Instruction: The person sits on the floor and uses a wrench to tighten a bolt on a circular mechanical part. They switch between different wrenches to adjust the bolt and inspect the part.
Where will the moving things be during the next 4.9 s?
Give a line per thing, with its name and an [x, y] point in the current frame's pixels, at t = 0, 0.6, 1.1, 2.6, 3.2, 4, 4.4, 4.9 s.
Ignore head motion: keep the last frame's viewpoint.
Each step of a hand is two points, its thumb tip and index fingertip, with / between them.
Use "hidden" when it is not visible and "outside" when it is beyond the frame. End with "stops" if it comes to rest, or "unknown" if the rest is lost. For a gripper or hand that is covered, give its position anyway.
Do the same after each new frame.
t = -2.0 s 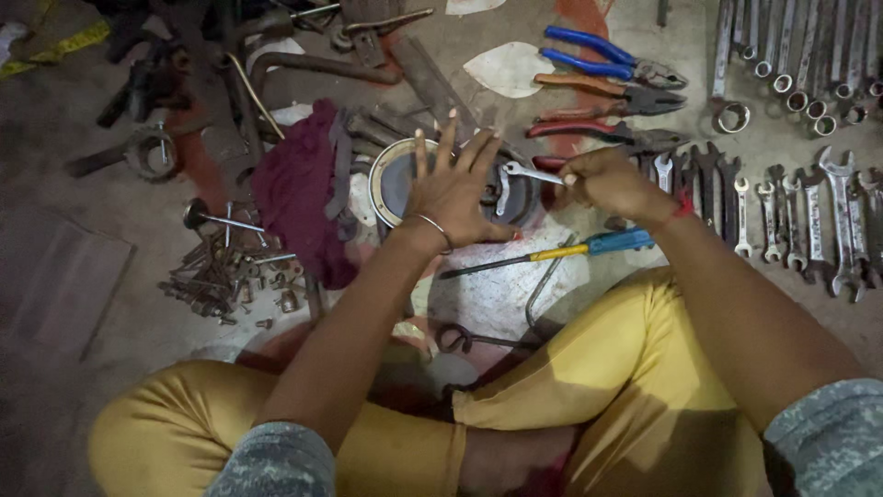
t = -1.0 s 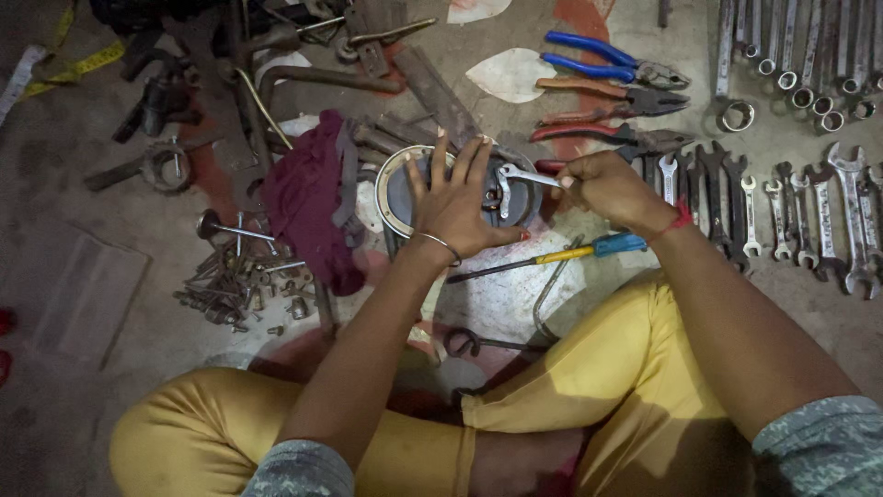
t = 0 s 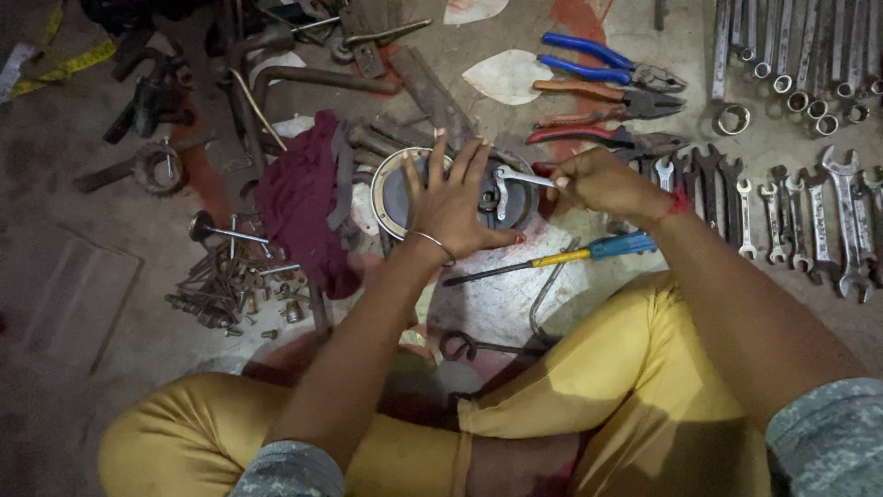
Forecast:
small silver wrench: [533, 179] [549, 172] [558, 140] [544, 194] [572, 167] [536, 202] stops
round black metal housing: [495, 196] [507, 213] [512, 201] stops
left hand: [517, 250]/[481, 141] [485, 266]/[525, 154] [516, 253]/[506, 128] [524, 248]/[490, 141] [514, 255]/[487, 133] [523, 252]/[484, 139] [534, 245]/[512, 126] [530, 251]/[492, 135]
right hand: [557, 188]/[554, 201] [571, 171]/[567, 157] [632, 144]/[614, 133] [562, 208]/[560, 203] [613, 190]/[594, 177] [557, 232]/[548, 234] [551, 224]/[554, 239] [557, 227]/[555, 242]

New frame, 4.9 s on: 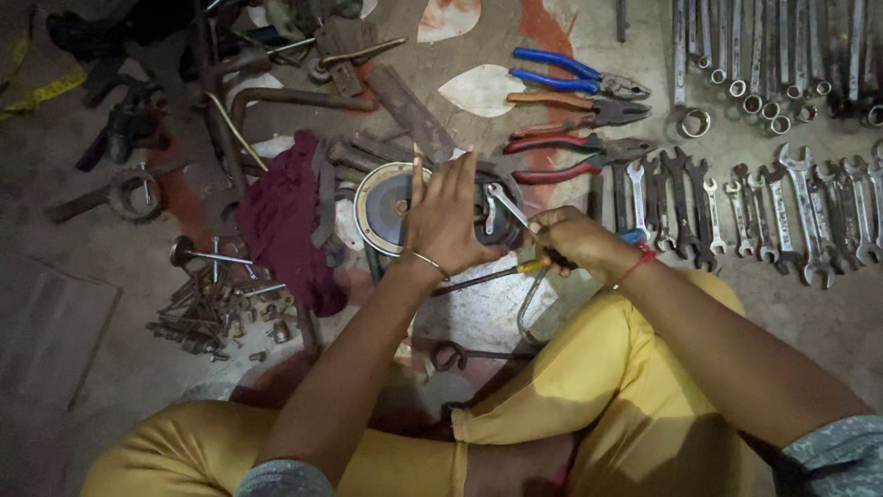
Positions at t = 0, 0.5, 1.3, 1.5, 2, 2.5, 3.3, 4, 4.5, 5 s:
small silver wrench: [515, 210] [517, 206] [521, 179] [511, 184] [513, 204] [509, 206] [534, 189] [519, 211] [504, 212] [514, 203]
left hand: [508, 257]/[466, 149] [505, 256]/[473, 156] [493, 270]/[493, 171] [491, 270]/[486, 170] [502, 250]/[459, 158] [502, 250]/[463, 159] [482, 269]/[505, 186] [494, 256]/[468, 164] [504, 250]/[461, 164] [502, 250]/[471, 166]
right hand: [533, 233]/[532, 248] [540, 228]/[540, 238] [534, 177]/[517, 167] [542, 164]/[538, 162] [542, 230]/[533, 229] [534, 234]/[527, 237] [584, 188]/[528, 175] [545, 230]/[539, 243] [513, 250]/[517, 253] [533, 222]/[526, 216]

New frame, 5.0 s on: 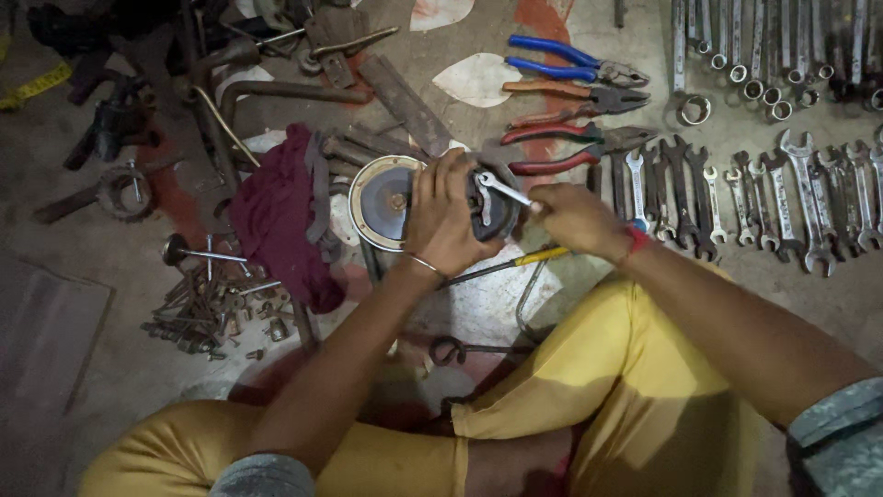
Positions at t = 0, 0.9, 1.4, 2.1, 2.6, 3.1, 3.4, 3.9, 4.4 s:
small silver wrench: [513, 193] [524, 199] [504, 204] [498, 199] [526, 176] [546, 148] [510, 191] [496, 200] [520, 188]
left hand: [502, 242]/[469, 157] [493, 246]/[471, 157] [519, 236]/[463, 153] [509, 225]/[463, 154] [481, 254]/[488, 163] [487, 246]/[479, 153] [499, 233]/[469, 150] [507, 235]/[463, 157] [481, 260]/[482, 172]
right hand: [533, 212]/[526, 207] [549, 231]/[539, 241] [518, 227]/[511, 240] [509, 216]/[507, 232] [581, 188]/[550, 164] [599, 181]/[572, 159] [535, 222]/[525, 226] [512, 230]/[504, 234] [571, 200]/[540, 185]

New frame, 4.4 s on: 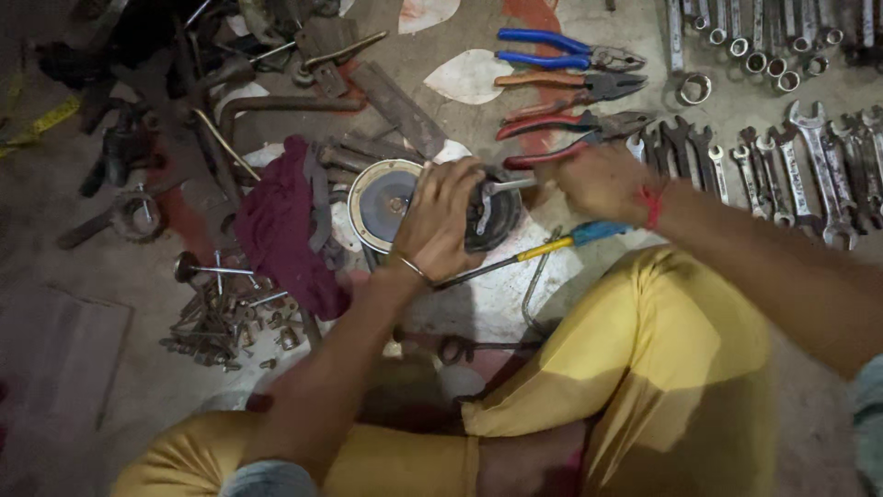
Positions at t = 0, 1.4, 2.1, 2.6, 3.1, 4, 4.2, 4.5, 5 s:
small silver wrench: [519, 184] [509, 180] [509, 185] [505, 182] [508, 174] [503, 149] [517, 173] [502, 181] [509, 169]
round black metal housing: [481, 206] [478, 195] [475, 193] [476, 194] [478, 198] [482, 201] [480, 191] stops
left hand: [483, 259]/[476, 172] [501, 234]/[452, 154] [497, 236]/[442, 155] [499, 237]/[442, 156] [497, 242]/[451, 157] [491, 251]/[460, 160] [499, 234]/[449, 149] [505, 228]/[444, 151] [504, 233]/[460, 151]
right hand: [571, 191]/[538, 178] [534, 199]/[526, 191] [546, 202]/[534, 203] [535, 197]/[521, 197] [542, 173]/[536, 177] [558, 137]/[529, 131] [557, 185]/[534, 169] [530, 193]/[525, 191] [543, 176]/[532, 174]

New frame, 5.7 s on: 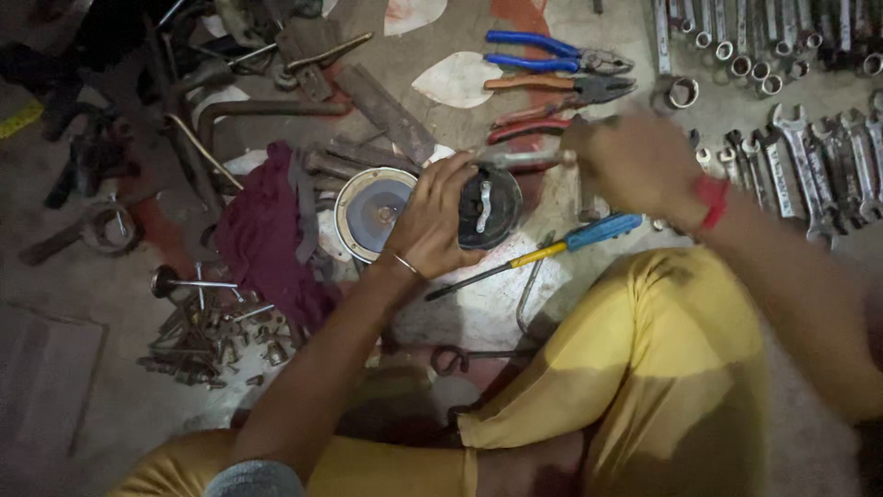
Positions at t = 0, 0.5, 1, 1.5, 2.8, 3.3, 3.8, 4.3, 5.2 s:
small silver wrench: [524, 157] [509, 191] [500, 194] [494, 198] [522, 197] [509, 191] [505, 190] [495, 191] [522, 169]
round black metal housing: [481, 207] [474, 199] [476, 195] [479, 192] [482, 199] [478, 193] [479, 193] [482, 188] [487, 195]
left hand: [481, 259]/[468, 168] [490, 244]/[455, 159] [505, 238]/[452, 157] [508, 228]/[454, 160] [495, 249]/[476, 166] [521, 228]/[465, 159] [520, 227]/[462, 155] [510, 215]/[461, 155] [501, 248]/[474, 152]
right hand: [598, 174]/[564, 153] [545, 211]/[534, 213] [526, 222]/[525, 231] [512, 212]/[510, 236] [552, 219]/[545, 221] [534, 215]/[529, 229] [531, 214]/[531, 226] [512, 212]/[510, 233] [564, 178]/[536, 167]

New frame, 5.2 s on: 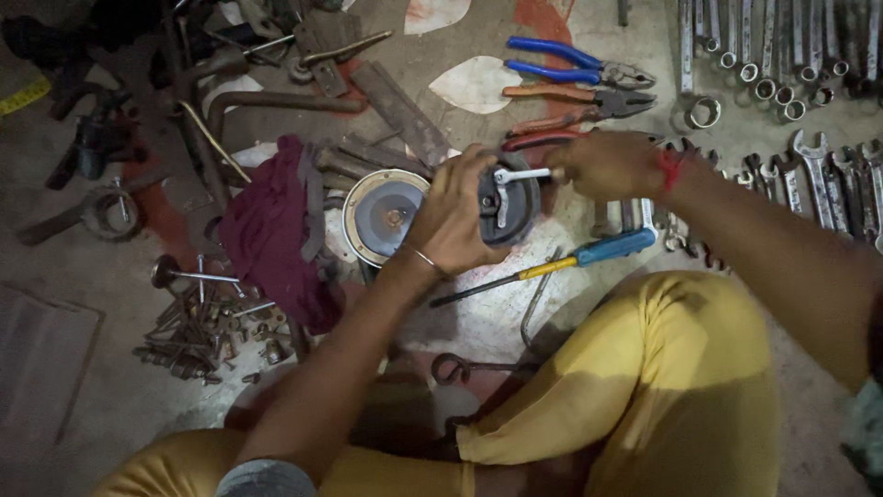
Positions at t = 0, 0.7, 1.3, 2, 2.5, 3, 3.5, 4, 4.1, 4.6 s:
small silver wrench: [531, 174] [536, 176] [532, 182] [528, 190] [510, 192] [509, 189] [506, 182] [536, 168] [531, 169] [546, 167]
round black metal housing: [498, 199] [499, 202] [511, 212] [509, 189] [501, 184] [503, 182] [499, 181] [501, 201] [499, 206] [506, 202]
left hand: [508, 252]/[488, 155] [498, 259]/[500, 164] [491, 261]/[523, 172] [524, 237]/[493, 145] [518, 207]/[476, 148] [521, 200]/[474, 146] [524, 205]/[474, 147] [493, 252]/[497, 162] [476, 249]/[507, 173] [496, 255]/[498, 159]
right hand: [573, 185]/[545, 174] [575, 180]/[570, 176] [547, 151]/[550, 137] [553, 212]/[544, 225] [518, 213]/[509, 227] [515, 206]/[509, 223] [523, 203]/[526, 220] [583, 172]/[554, 157] [571, 157]/[553, 153] [588, 184]/[580, 173]

